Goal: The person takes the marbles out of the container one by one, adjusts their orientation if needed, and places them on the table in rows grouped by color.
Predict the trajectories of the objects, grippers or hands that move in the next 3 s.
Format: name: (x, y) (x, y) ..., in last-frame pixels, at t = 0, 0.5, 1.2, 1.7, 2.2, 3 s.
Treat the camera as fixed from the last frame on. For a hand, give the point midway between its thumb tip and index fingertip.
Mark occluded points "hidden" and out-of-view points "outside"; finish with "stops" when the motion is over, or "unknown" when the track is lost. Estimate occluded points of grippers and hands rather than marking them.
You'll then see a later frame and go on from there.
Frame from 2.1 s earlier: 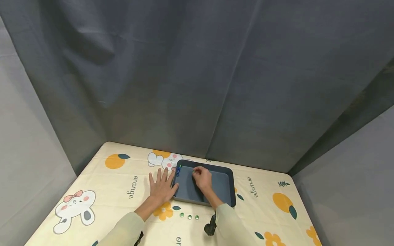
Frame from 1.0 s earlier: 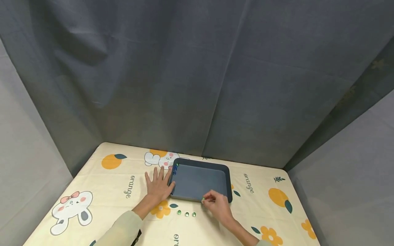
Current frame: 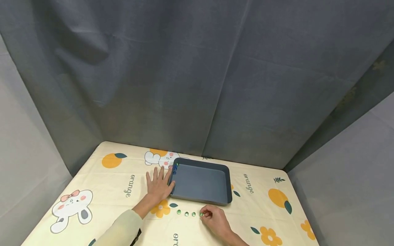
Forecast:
right hand: (207, 213) (207, 210) (199, 184) (192, 172) (187, 169) (186, 164)

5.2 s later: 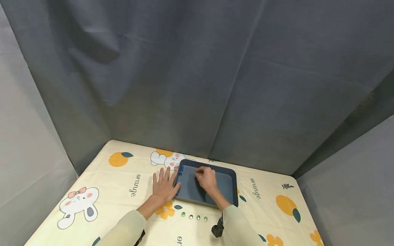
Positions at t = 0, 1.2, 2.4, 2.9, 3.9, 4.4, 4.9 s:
green glass marble: (196, 174) (214, 206) (213, 219) stops
right hand: (202, 171) (219, 203) (217, 218) (217, 218) (199, 194) (186, 192) (184, 192)

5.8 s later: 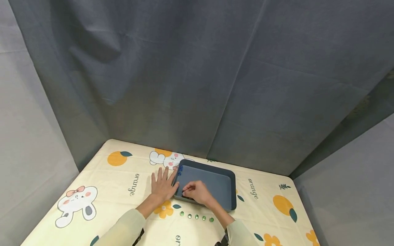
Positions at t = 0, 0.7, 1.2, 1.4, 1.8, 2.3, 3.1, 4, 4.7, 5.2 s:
blue glass marble: (183, 191) (185, 206) (182, 225) stops
right hand: (190, 191) (191, 205) (187, 224) (187, 226) (186, 226) (185, 225) (191, 202) (192, 183) (187, 175) (186, 174)

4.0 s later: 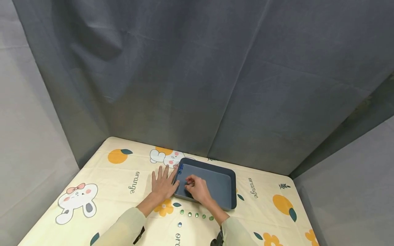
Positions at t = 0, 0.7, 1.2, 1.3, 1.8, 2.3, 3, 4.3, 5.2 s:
blue glass marble: (180, 172) (180, 172) (181, 172) (182, 173) (185, 177) (190, 180) (191, 206) (186, 225) (186, 224)
right hand: (192, 182) (187, 174) (186, 173) (187, 173) (191, 176) (196, 180) (196, 206) (192, 223) (197, 200)

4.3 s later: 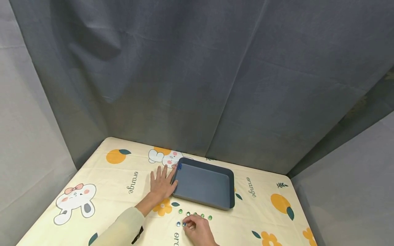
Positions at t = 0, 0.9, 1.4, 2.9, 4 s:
blue glass marble: (180, 167) (180, 167) (180, 167) (181, 168) (182, 183)
right hand: (190, 223) (195, 200) (192, 179) (187, 168) (188, 184)

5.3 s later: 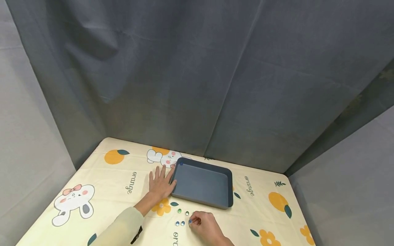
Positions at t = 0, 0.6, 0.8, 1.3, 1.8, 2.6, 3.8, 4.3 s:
right hand: (196, 220) (196, 223) (196, 223) (196, 223) (202, 205) (194, 177) (187, 164) (185, 167)

